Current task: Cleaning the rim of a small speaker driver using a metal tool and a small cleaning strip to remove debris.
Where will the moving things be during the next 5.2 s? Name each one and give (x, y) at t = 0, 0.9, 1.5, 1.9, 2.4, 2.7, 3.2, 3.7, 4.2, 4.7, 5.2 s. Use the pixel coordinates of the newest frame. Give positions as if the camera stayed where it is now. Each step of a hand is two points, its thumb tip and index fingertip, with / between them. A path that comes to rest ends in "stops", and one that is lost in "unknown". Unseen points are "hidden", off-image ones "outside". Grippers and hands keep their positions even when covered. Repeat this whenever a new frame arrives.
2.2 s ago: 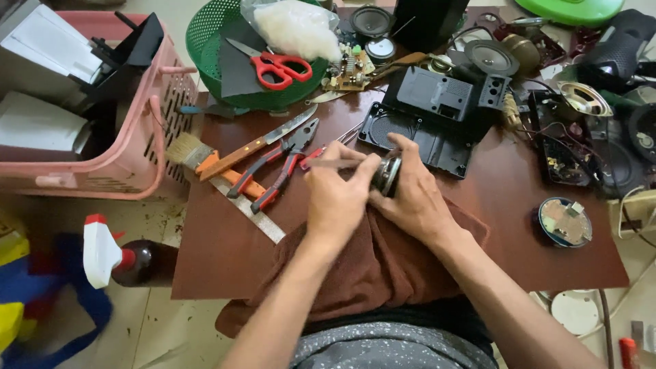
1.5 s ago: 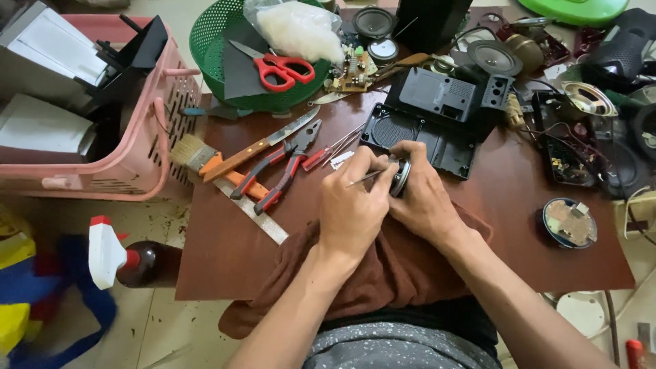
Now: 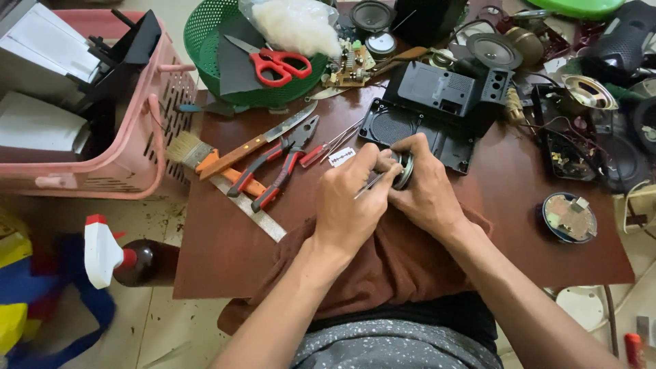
thin metal tweezers: (373, 182) (367, 179) (377, 183) (362, 181) (365, 177) (376, 184) (364, 171) (376, 183) (357, 173) (368, 192) (378, 186)
left hand: (400, 168)/(388, 176) (398, 164)/(384, 169) (404, 166)/(392, 172) (396, 161)/(383, 170) (397, 164)/(385, 171) (402, 165)/(390, 171) (395, 165)/(383, 166) (399, 166)/(388, 171) (389, 159)/(375, 166) (399, 171)/(384, 179) (399, 169)/(391, 177)
right hand: (380, 185)/(394, 148) (381, 184)/(399, 131) (380, 185)/(397, 137) (380, 184)/(396, 138) (378, 184)/(395, 139) (379, 184)/(394, 140) (379, 183)/(395, 139) (381, 184)/(392, 139) (380, 186)/(393, 139) (379, 185)/(394, 145) (381, 183)/(392, 145)

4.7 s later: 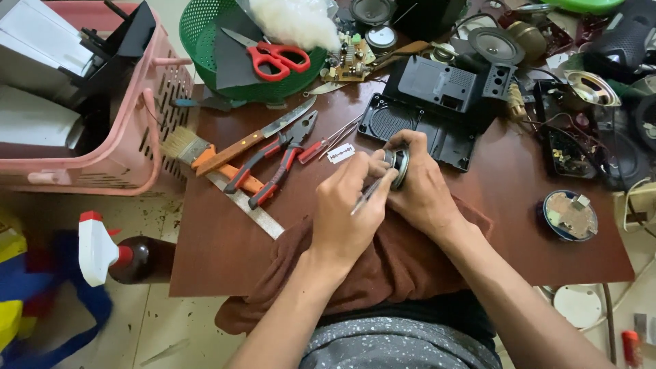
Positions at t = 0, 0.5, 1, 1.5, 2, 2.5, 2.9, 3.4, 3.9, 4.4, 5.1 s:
thin metal tweezers: (369, 192) (379, 186) (380, 179) (371, 190) (366, 169) (377, 178) (373, 168) (374, 190) (380, 176) (369, 178) (369, 173)
left hand: (400, 170)/(385, 179) (400, 169)/(392, 176) (402, 164)/(389, 167) (397, 165)/(387, 172) (394, 160)/(383, 166) (400, 162)/(391, 166) (393, 160)/(382, 163) (399, 166)/(388, 171) (397, 163)/(388, 163) stops
right hand: (380, 184)/(395, 143) (382, 182)/(392, 143) (381, 186)/(393, 144) (382, 182)/(393, 142) (379, 181)/(394, 141) (383, 182)/(394, 140) (380, 186)/(392, 136) (386, 180)/(393, 132) (379, 187)/(393, 131) (375, 186)/(392, 135) (379, 185)/(390, 127)

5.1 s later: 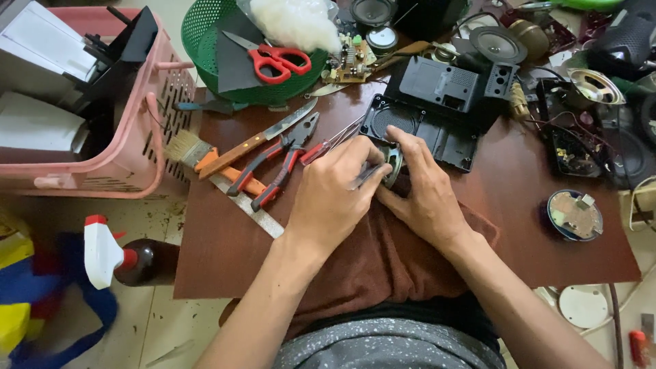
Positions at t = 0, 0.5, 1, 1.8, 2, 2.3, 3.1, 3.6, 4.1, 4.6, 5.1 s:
thin metal tweezers: (367, 174) (368, 165) (363, 157) (359, 150) (362, 150) (366, 146) (302, 149) (288, 151) (354, 140) (360, 146) (359, 148)
left hand: (388, 167)/(382, 164) (383, 166)/(380, 160) (379, 159)/(377, 158) (377, 162)/(378, 156) (378, 160)/(380, 154) (378, 158)/(378, 158) (341, 150)/(329, 142) (322, 147)/(313, 141) (390, 152)/(379, 144) (387, 162)/(380, 153) (388, 154)/(381, 155)

